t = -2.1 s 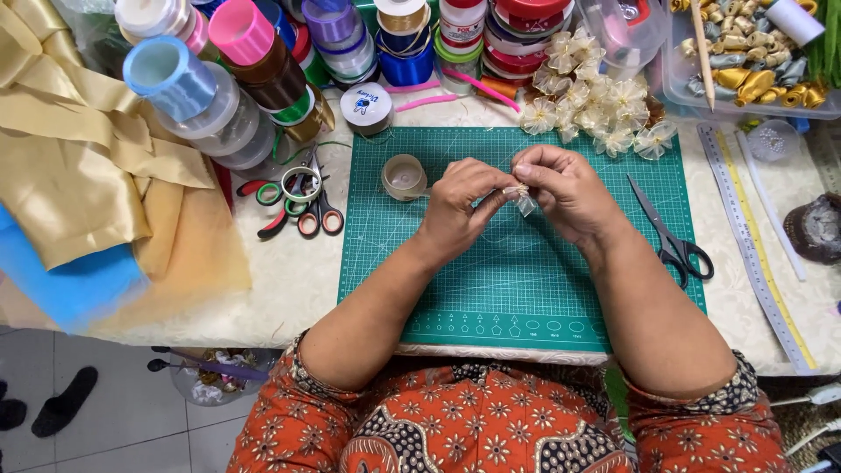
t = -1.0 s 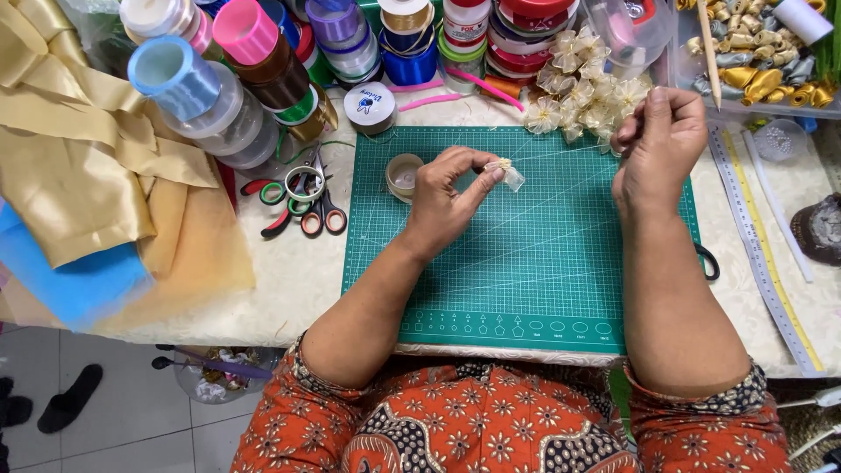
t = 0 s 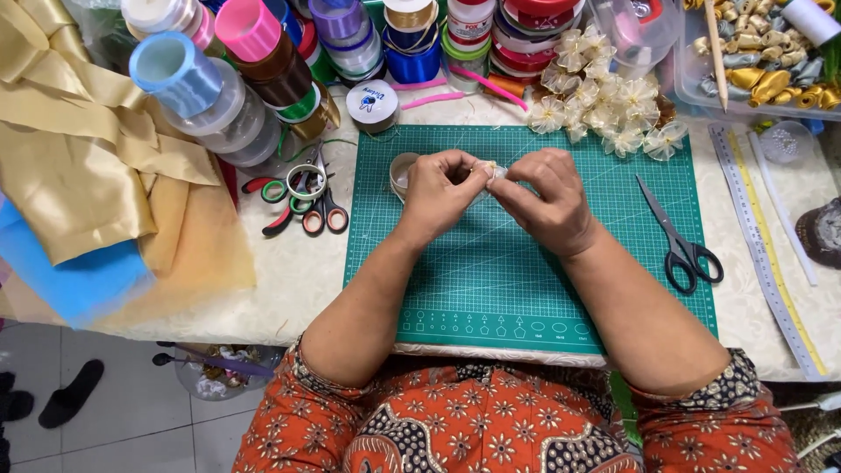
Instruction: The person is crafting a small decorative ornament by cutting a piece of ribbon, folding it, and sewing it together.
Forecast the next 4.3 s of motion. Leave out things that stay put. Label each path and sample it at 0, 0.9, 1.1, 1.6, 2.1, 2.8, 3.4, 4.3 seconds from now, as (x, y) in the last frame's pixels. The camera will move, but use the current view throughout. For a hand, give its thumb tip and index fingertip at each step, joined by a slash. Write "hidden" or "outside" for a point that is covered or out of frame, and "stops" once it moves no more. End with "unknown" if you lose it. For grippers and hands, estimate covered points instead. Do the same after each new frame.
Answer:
sheer cream ribbon flower: (491, 172) (497, 185) (497, 185) (495, 184) (482, 191) (483, 193) (481, 191) (497, 191)
sewing needle with white thread: (524, 161) (510, 179) (514, 175) (513, 167) (505, 172) (504, 175) (502, 167) (505, 165)
left hand: (485, 169)/(490, 172) (490, 183)/(493, 184) (497, 183)/(494, 185) (491, 181)/(498, 167) (500, 170)/(496, 169) (503, 173)/(506, 183) (501, 169)/(503, 171) (500, 165)/(508, 173)
right hand: (491, 180)/(490, 184) (519, 168)/(517, 172) (528, 159)/(528, 161) (525, 155)/(523, 162) (510, 174)/(507, 178) (509, 170)/(507, 175) (508, 162)/(505, 168) (511, 161)/(507, 163)

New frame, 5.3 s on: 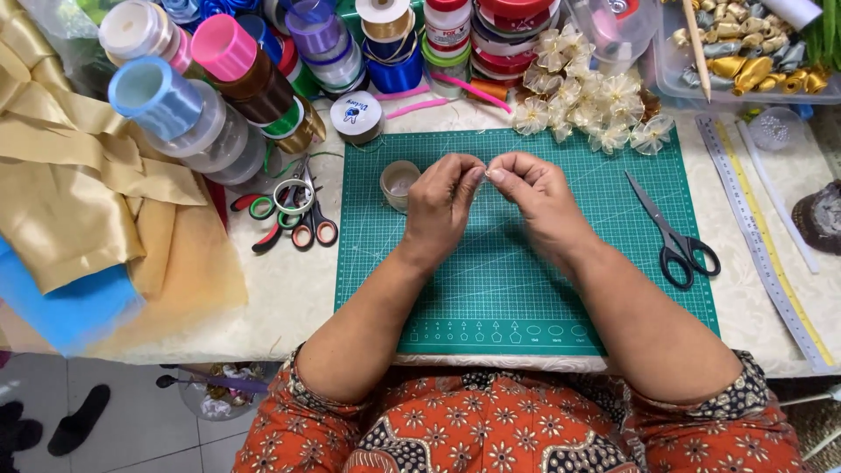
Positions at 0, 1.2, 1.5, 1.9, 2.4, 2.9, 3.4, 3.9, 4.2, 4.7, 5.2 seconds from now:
sheer cream ribbon flower: hidden (483, 193) (486, 185) (470, 198) (468, 222) (467, 223) (470, 218) (466, 212) (466, 213) (473, 214) (474, 212)
sewing needle with white thread: (485, 172) (488, 173) (485, 176) (481, 179) (491, 172) (486, 183) (487, 178) (478, 187) stops
left hand: (479, 164)/(480, 172) (480, 169)/(482, 171) (462, 163)/(467, 170) (458, 154)/(464, 161) (486, 183)/(484, 171) (485, 177)/(488, 178) (483, 174)/(483, 172) (476, 168)/(476, 168) (480, 171)/(479, 168) (490, 181)/(490, 179) (489, 185)/(489, 184)
right hand: (489, 170)/(482, 175) (492, 172)/(486, 171) (491, 166)/(487, 166) (485, 174)/(481, 173) (503, 161)/(501, 162) (517, 150)/(506, 147) (484, 175)/(483, 174) (481, 181)/(479, 184) (483, 184)/(481, 187) (490, 189)/(479, 134) (480, 184)/(481, 177)

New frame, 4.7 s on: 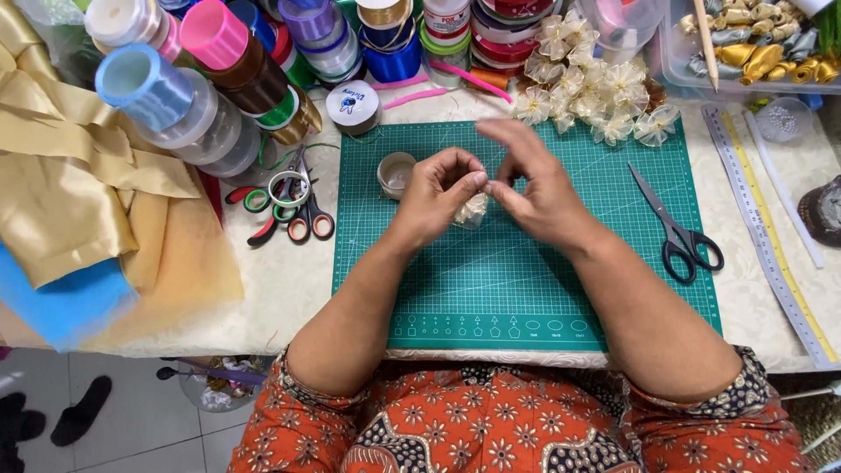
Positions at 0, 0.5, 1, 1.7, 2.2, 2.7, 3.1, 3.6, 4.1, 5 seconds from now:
sheer cream ribbon flower: (472, 208) (472, 206) (477, 204) (471, 200) (445, 184) (468, 215) (473, 222) (474, 206) (470, 202) (477, 197)
sewing needle with white thread: (479, 179) (482, 177) (484, 175) (475, 169) (470, 176) (494, 170) (492, 166) (483, 167) hidden hidden
left hand: (489, 174)/(488, 171) (488, 178)/(487, 177) (477, 160)/(478, 157) (468, 149)/(479, 159) (428, 129)/(436, 138) (482, 169)/(488, 161) (493, 175)/(500, 183) (478, 158)/(482, 160) (468, 153)/(474, 157) (487, 170)/(483, 174)
right hand: (488, 182)/(477, 125) (478, 176)/(479, 170) (492, 168)/(492, 173) (485, 172)/(484, 175) (486, 176)/(491, 178) (507, 149)/(509, 151) (496, 151)/(494, 150) (476, 172)/(475, 167) (476, 177)/(474, 175) (479, 177)/(486, 172)

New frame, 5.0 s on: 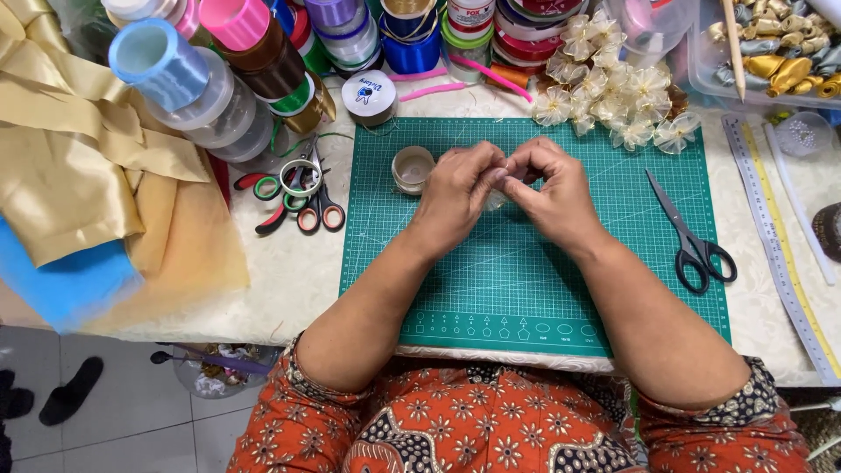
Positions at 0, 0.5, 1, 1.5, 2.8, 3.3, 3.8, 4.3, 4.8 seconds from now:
sheer cream ribbon flower: (495, 197) (492, 195) (492, 193) hidden (488, 185) (486, 185) (478, 210) (473, 203) (490, 205)
sewing needle with white thread: hidden hidden hidden hidden (495, 157) (481, 155) (485, 163) (490, 171) (502, 180)
left hand: (508, 170)/(503, 174) (494, 153)/(494, 160) (493, 150)/(493, 155) (497, 157)/(496, 162) (480, 143)/(486, 152) (467, 134)/(475, 142) (497, 158)/(502, 160) (484, 146)/(487, 134) (517, 199)/(504, 159)
right hand: (497, 177)/(504, 172) (493, 175)/(493, 177) (493, 174)/(494, 175) (499, 170)/(502, 178) (509, 167)/(508, 155) (510, 169)/(502, 178) (508, 171)/(509, 127) (494, 202)/(491, 181) (504, 177)/(504, 176)

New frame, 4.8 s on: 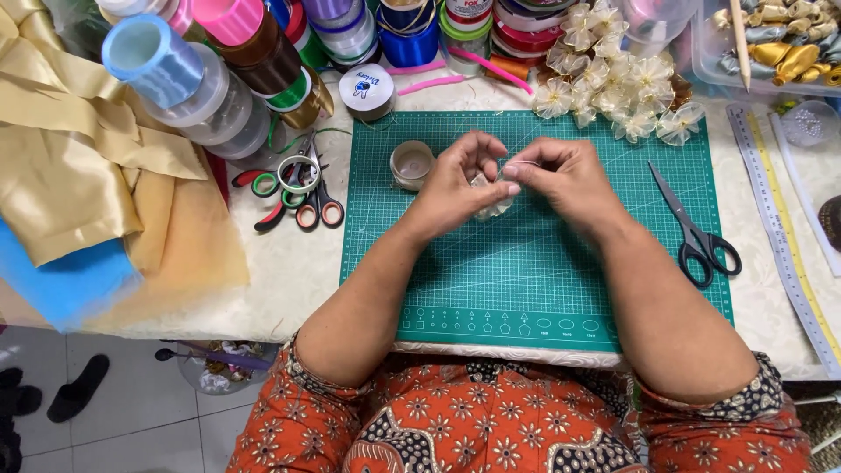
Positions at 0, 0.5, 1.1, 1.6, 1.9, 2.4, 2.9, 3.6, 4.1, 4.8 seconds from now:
sheer cream ribbon flower: (490, 200) (481, 176) (489, 175) (489, 178) (487, 179) (491, 182) (494, 185) (494, 186) (484, 163) (515, 162)
large black-handled scissors: (691, 231) (691, 231) (691, 231) (699, 243) (681, 251) (561, 273) (546, 270) (543, 266) (565, 259) (560, 262)
sewing needle with white thread: (501, 173) (517, 159) (542, 165) stops
left hand: (516, 193)/(504, 152) (502, 187)/(495, 148) (509, 189)/(494, 139) (508, 192)/(494, 139) (505, 196)/(495, 132) (506, 200)/(502, 129) (506, 202)/(503, 129) (508, 205)/(507, 131) (502, 172)/(488, 133) (493, 158)/(518, 132)
right hand: (503, 171)/(503, 170) (528, 142)/(533, 145) (642, 184)/(656, 165) (702, 271)/(730, 266) (708, 289)/(726, 269) (585, 312)/(566, 342) (563, 296)/(552, 333) (555, 291)/(551, 328) (572, 287)/(568, 320) (552, 291)/(562, 311)

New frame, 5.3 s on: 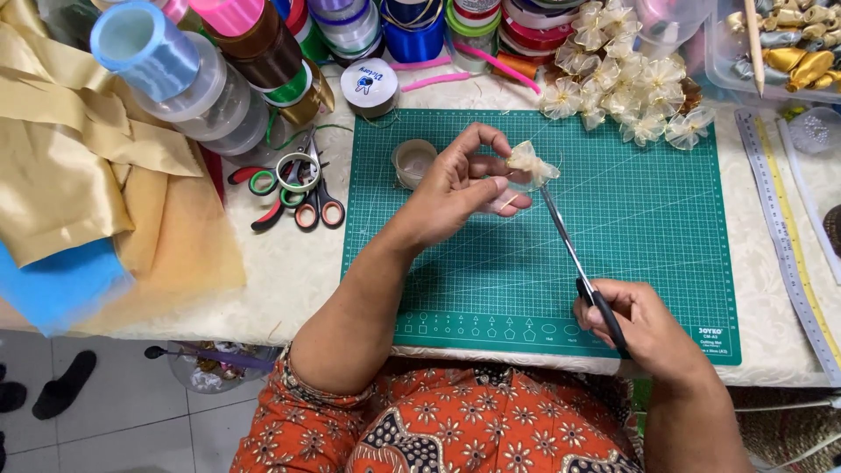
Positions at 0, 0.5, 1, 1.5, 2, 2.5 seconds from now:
sheer cream ribbon flower: (531, 164) (525, 159) (531, 170) (532, 181) (523, 209) (532, 216)
large black-handled scissors: (581, 271) (570, 275) (566, 271) (562, 275) (591, 294) (651, 263)
left hand: (506, 181)/(508, 159) (513, 181)/(498, 152) (517, 205)/(517, 155) (517, 215)/(523, 164) (467, 224)/(471, 194) (521, 213)/(509, 214)
right hand: (581, 311)/(591, 330) (574, 315)/(575, 331) (563, 303)/(568, 325) (562, 305)/(570, 328) (606, 336)/(615, 351) (669, 295)/(691, 280)

